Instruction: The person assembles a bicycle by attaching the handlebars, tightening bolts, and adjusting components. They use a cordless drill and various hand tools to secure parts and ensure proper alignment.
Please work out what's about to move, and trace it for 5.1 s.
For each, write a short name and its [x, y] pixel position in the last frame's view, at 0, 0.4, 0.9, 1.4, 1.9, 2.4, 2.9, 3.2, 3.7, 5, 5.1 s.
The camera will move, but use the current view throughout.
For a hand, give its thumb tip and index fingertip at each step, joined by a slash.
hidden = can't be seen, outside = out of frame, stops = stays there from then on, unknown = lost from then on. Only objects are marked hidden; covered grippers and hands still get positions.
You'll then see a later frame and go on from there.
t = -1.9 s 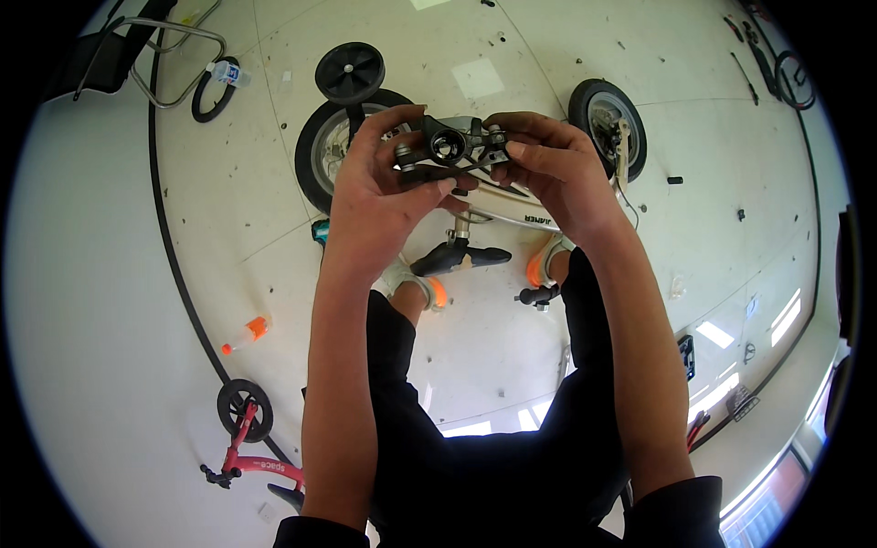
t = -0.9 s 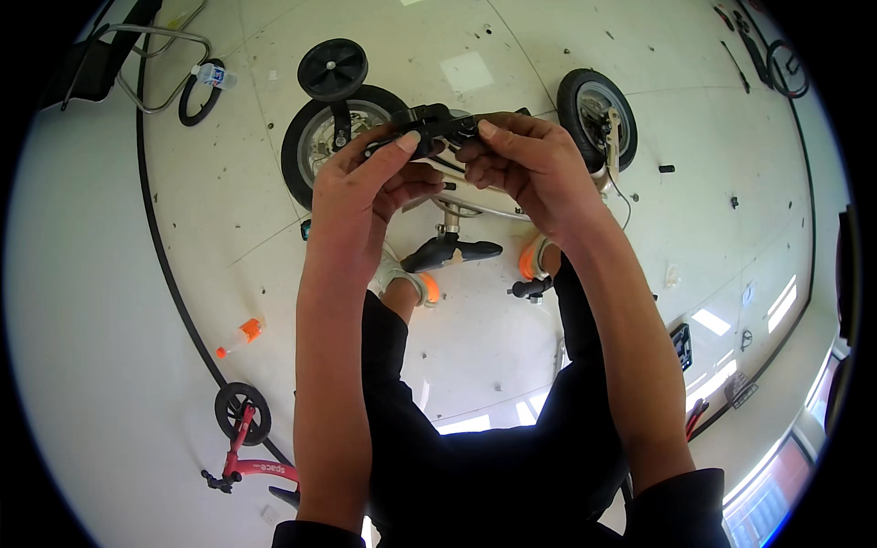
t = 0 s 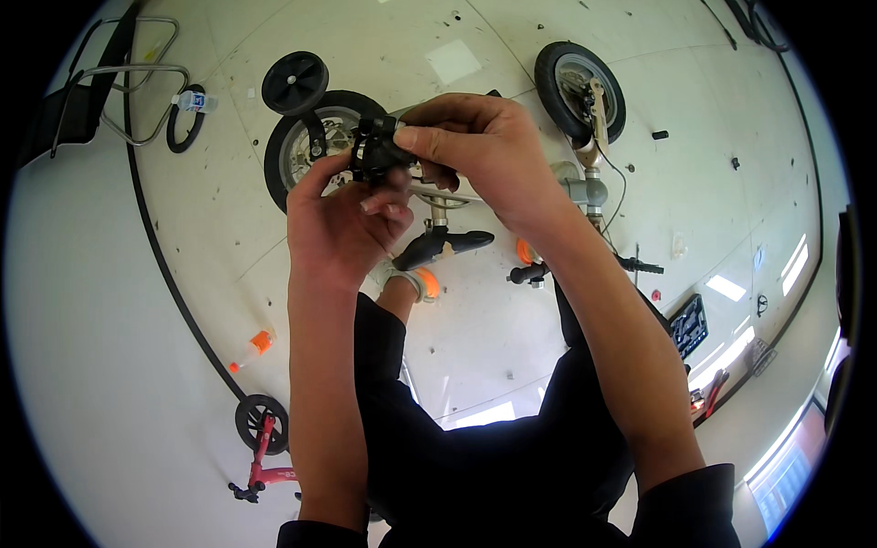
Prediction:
black disc brake caliper: [380, 148] [371, 142] [361, 140] [382, 156] [385, 143] [392, 126] [400, 132] [407, 159] [426, 172] [416, 159] [413, 163]
silver bolt with washer: hidden hidden [407, 121] [417, 126] [424, 130] [432, 117] [440, 104] [446, 137] hidden [464, 117] [460, 118]
left hand: [341, 154]/[391, 156] [331, 149]/[369, 145] [348, 147]/[351, 137] [351, 161]/[389, 164] [364, 153]/[376, 152] [403, 149]/[367, 111] [409, 164]/[373, 103] [413, 185]/[395, 133] [422, 198]/[411, 154] [419, 190]/[412, 129] [416, 191]/[411, 131]
right hand: [404, 139]/[405, 131] [412, 139]/[413, 127] [410, 116]/[407, 142] [419, 132]/[415, 140] [433, 126]/[427, 124] [451, 110]/[441, 103] [455, 107]/[444, 92] [449, 135]/[452, 125] [460, 136]/[467, 119] [468, 118]/[466, 104] [467, 119]/[466, 104]

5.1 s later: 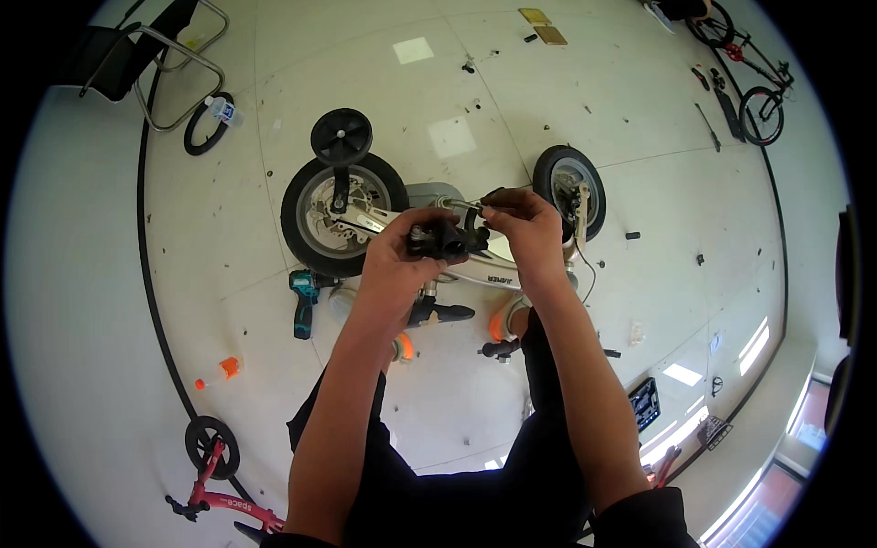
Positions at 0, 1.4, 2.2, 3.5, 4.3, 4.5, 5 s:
black disc brake caliper: [447, 241] [458, 234] [456, 235] [467, 283] [299, 258] hidden hidden
silver bolt with washer: [482, 211] [491, 196] [493, 194] hidden hidden hidden hidden
left hand: [446, 264]/[449, 215] [434, 253]/[449, 212] [437, 269]/[450, 211] [455, 221]/[472, 240] [321, 217]/[330, 214] [345, 173]/[353, 173] [350, 142]/[359, 142]
right hand: [488, 213]/[489, 200] [491, 208]/[499, 185] [494, 204]/[502, 189] [473, 209]/[474, 192] [387, 239]/[389, 226] [379, 207]/[385, 192] [385, 213]/[397, 195]

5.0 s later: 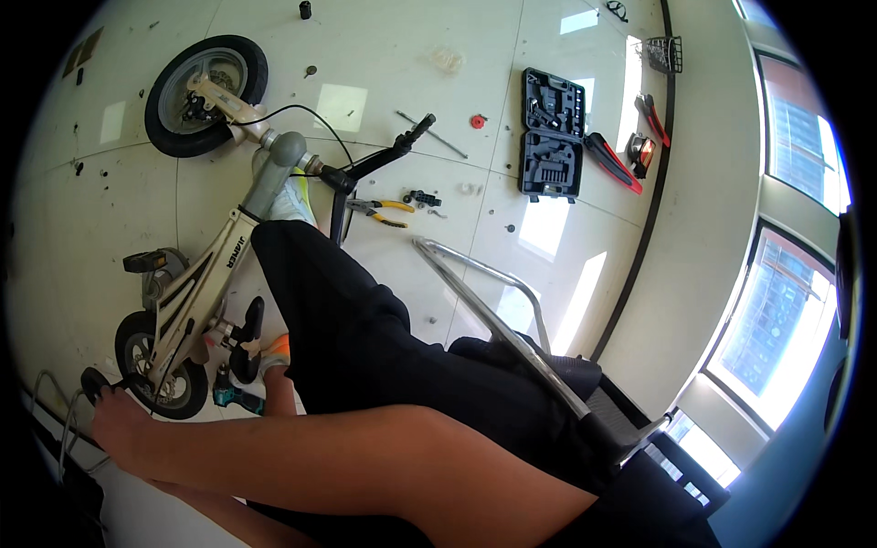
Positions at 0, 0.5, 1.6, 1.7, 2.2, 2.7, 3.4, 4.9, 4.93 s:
black disc brake caliper: hidden hidden [159, 452] [151, 428] [161, 441] [156, 450] [156, 450] hidden hidden
silver bolt with washer: hidden hidden hidden hidden hidden [99, 412] [108, 429] [227, 96] [226, 95]
left hand: [99, 421]/[99, 400] [123, 448]/[119, 424] [135, 458]/[134, 424] [135, 462]/[135, 416] [157, 481]/[147, 433] [153, 483]/[142, 433] [153, 478]/[144, 434] [150, 429]/[146, 423] [141, 424]/[136, 413]
right hand: [130, 452]/[119, 431] [135, 469]/[127, 450] [102, 415]/[100, 405] [95, 394]/[91, 383] [103, 384]/[95, 365] [108, 405]/[88, 399] [118, 426]/[99, 423] [229, 100]/[229, 91] [228, 100]/[228, 92]

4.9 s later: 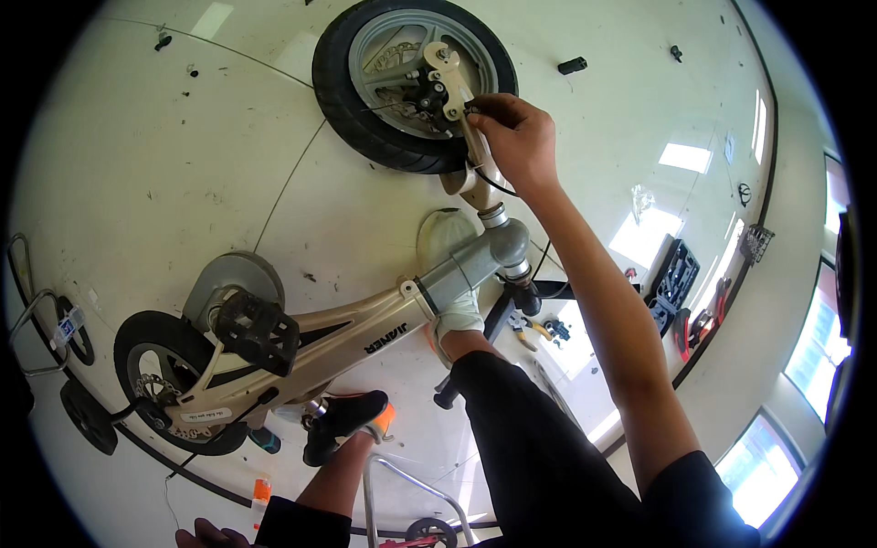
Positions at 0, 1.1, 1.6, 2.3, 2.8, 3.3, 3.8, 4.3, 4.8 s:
black disc brake caliper: hidden hidden hidden [201, 507] [234, 531] [239, 519] [248, 533] outside outside
silver bolt with washer: [471, 111] [459, 118] [441, 76] [208, 498] [207, 493] [208, 463] [199, 506] outside [236, 516]
left hand: outside/[200, 543] outside/[181, 516] outside/[192, 527] [221, 536]/[183, 510] outside/[217, 540] outside/[209, 529] outside/[221, 513] outside/[255, 506] outside/[256, 508]
right hand: [474, 121]/[474, 108] [470, 119]/[472, 107] [452, 74]/[451, 59] [238, 497]/[167, 470] [245, 493]/[165, 432] [244, 459]/[172, 405] [225, 506]/[185, 493] [242, 535]/[204, 513] [264, 515]/[213, 496]

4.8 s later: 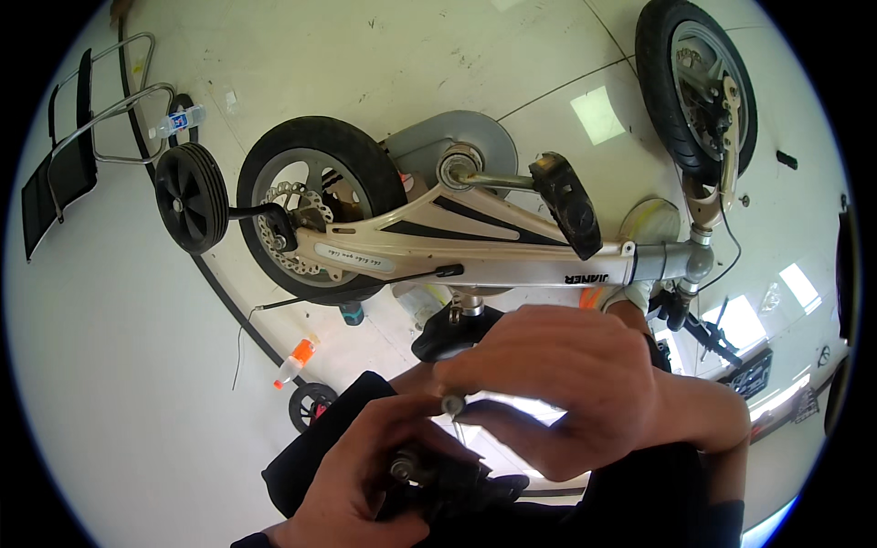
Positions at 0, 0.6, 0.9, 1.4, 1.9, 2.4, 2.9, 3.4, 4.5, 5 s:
black disc brake caliper: [452, 490] outside outside outside [343, 540] outside outside outside outside [184, 513]
left hand: [441, 517]/[441, 394] [328, 544]/outside [416, 546]/[469, 529] [363, 532]/[393, 501] [317, 519]/[337, 522] outside outside outside outside [179, 508]/[190, 507]
right hand: [484, 409]/[453, 370] [608, 321]/[607, 268] outside [423, 515]/[420, 487] [446, 487]/[449, 473] unknown

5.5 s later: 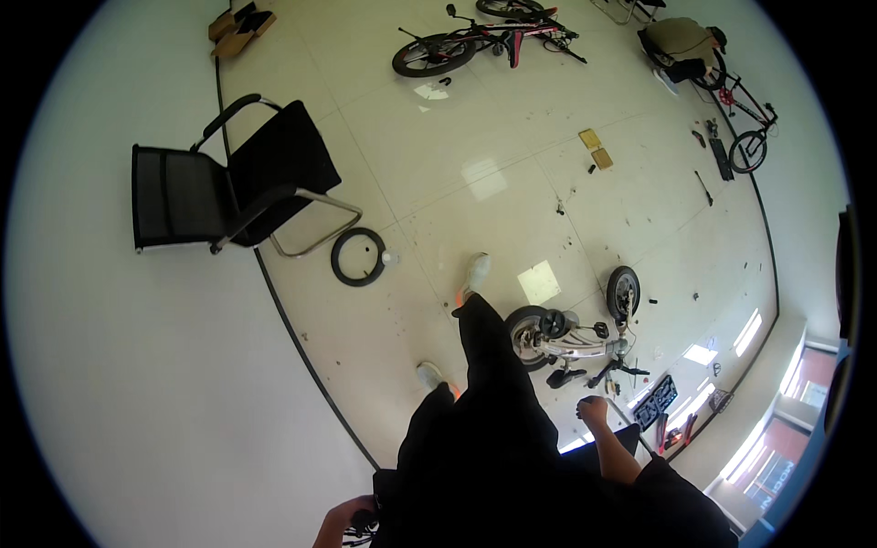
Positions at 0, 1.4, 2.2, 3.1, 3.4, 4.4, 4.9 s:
black disc brake caliper: [362, 522] hidden [494, 121] [553, 161] [548, 166] [537, 171] [544, 135]
silver bolt with washer: hidden hidden hidden [563, 169] [558, 169] [546, 178] [550, 146]
left hand: [369, 512]/[378, 506] [408, 124]/[402, 124] [500, 136]/[497, 134] [558, 167]/[563, 168] [554, 169]/[557, 171] [548, 174]/[547, 179] [552, 145]/[550, 146]
right hand: [581, 404]/[579, 405] [582, 209]/[582, 212] [559, 204]/[561, 203] [563, 170]/[566, 169] [558, 171]/[562, 170] [556, 206]/[558, 206] [571, 206]/[574, 209]

